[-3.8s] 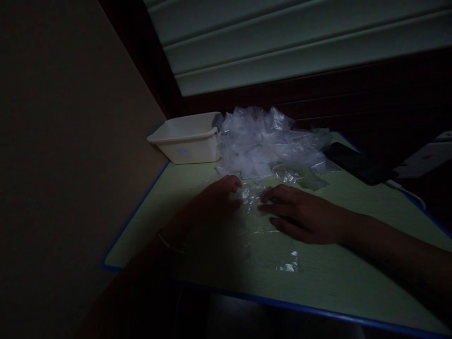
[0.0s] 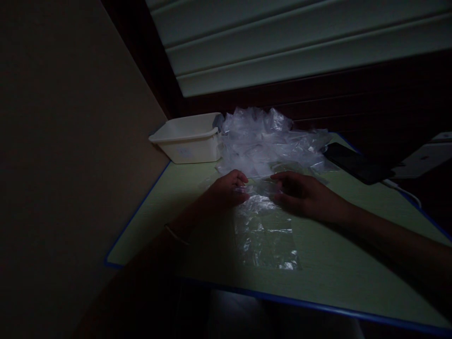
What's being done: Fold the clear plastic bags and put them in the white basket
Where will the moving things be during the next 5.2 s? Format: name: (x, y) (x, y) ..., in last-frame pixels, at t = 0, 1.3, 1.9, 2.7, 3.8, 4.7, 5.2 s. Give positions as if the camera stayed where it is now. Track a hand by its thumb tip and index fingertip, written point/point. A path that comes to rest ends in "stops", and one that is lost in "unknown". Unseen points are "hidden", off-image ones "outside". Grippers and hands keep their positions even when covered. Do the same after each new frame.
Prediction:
clear plastic bag: (266, 224) (268, 227) (268, 226) (267, 225) (254, 226) (252, 224) (257, 219)
left hand: (249, 198)/(245, 185) (253, 207)/(253, 189) (254, 203)/(252, 185) (254, 203)/(253, 203) (247, 188)/(248, 194) (243, 195)/(240, 194) (252, 189)/(246, 188)
right hand: (274, 197)/(270, 182) (277, 195)/(274, 190) (277, 195)/(275, 194) (277, 191)/(286, 206) (276, 206)/(264, 208) (271, 221)/(262, 222) (277, 181)/(277, 180)

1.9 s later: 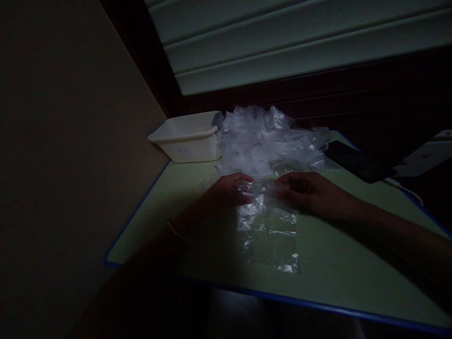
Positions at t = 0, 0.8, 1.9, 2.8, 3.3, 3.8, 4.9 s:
clear plastic bag: (268, 225) (267, 224) (254, 225) (252, 223) (257, 218) (263, 226) (265, 228)
left hand: (254, 202)/(252, 184) (254, 202)/(253, 202) (247, 187)/(248, 193) (243, 194)/(240, 193) (252, 188)/(246, 187) (261, 187)/(257, 179) (266, 188)/(266, 195)
right hand: (277, 194)/(275, 193) (277, 190)/(287, 205) (276, 205)/(264, 207) (271, 220)/(262, 221) (277, 180)/(278, 179) (273, 189)/(275, 202) (275, 184)/(277, 199)

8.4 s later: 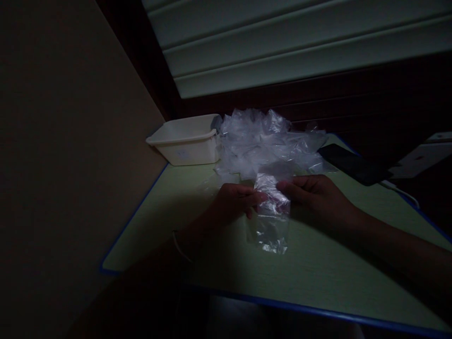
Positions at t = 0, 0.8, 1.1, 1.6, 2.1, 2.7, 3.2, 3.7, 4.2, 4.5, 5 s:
clear plastic bag: (271, 203) (269, 189) (272, 193) (278, 207) (276, 201) (271, 200) (270, 196) (271, 197) (271, 195) (274, 196) (270, 217)
left hand: (268, 195)/(264, 205) (262, 187)/(260, 193) (262, 188)/(262, 191) (256, 189)/(260, 187) (265, 185)/(268, 196) (275, 205)/(274, 204) (274, 201)/(271, 201) (276, 204)/(273, 203) (276, 202)/(273, 204) (275, 201)/(272, 210) (268, 198)/(266, 201)
right hand: (277, 186)/(277, 202) (276, 191)/(279, 199) (279, 191)/(282, 193) (285, 190)/(279, 185) (290, 183)/(280, 183) (293, 188)/(277, 187) (276, 189)/(273, 198) (286, 172)/(279, 183) (283, 176)/(275, 187) (284, 176)/(281, 188) (272, 197)/(275, 217)

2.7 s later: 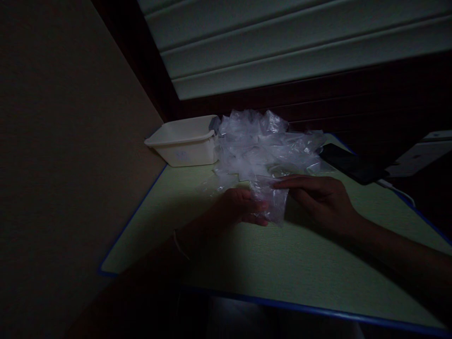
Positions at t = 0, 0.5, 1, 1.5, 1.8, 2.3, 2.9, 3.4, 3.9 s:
clear plastic bag: (269, 201) (268, 197) (269, 198) (269, 196) (272, 196) (268, 217) (271, 207) (272, 200) (258, 190)
left hand: (273, 206)/(272, 204) (271, 201)/(269, 201) (273, 205)/(271, 203) (274, 203)/(271, 204) (273, 201)/(270, 210) (266, 198)/(264, 201) (255, 187)/(249, 194) (267, 203)/(261, 211) (254, 187)/(252, 196)
right hand: (291, 189)/(274, 188) (273, 189)/(271, 198) (284, 173)/(276, 183) (280, 176)/(273, 187) (281, 177)/(279, 189) (270, 197)/(273, 217) (276, 187)/(278, 203) (279, 180)/(277, 193) (268, 197)/(270, 209)

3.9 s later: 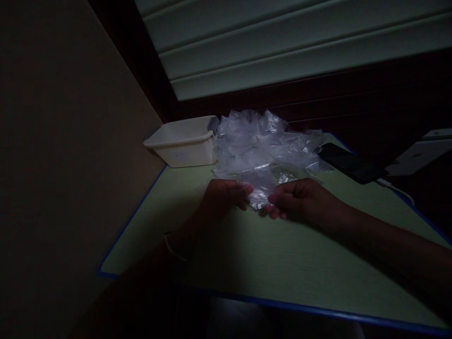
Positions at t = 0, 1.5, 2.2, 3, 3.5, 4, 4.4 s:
clear plastic bag: (257, 190) (264, 195) (271, 205) (269, 203) (270, 201) (268, 205) (268, 204)
left hand: (253, 187)/(251, 196) (260, 195)/(256, 206) (265, 204)/(259, 216) (263, 202)/(256, 213) (263, 196)/(263, 199) (259, 196)/(257, 201) (259, 194)/(258, 199)

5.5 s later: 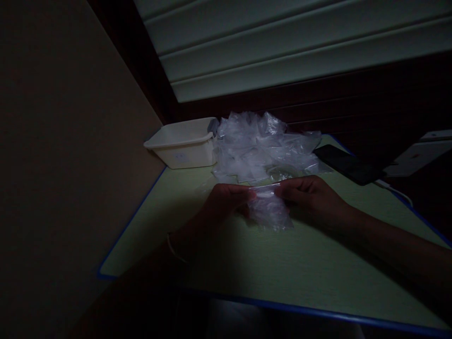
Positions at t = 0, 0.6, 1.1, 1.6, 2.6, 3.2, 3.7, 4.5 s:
left hand: (259, 194)/(258, 198) (257, 191)/(261, 187) (250, 188)/(257, 192) (257, 194)/(256, 186) (259, 195)/(259, 193) (254, 194)/(259, 194) (261, 196)/(258, 188) (263, 197)/(263, 194)
right hand: (274, 191)/(278, 204) (278, 188)/(272, 183) (281, 190)/(274, 191) (272, 191)/(266, 194) (274, 191)/(266, 189) (279, 190)/(274, 189) (274, 192)/(269, 187) (273, 191)/(266, 192)

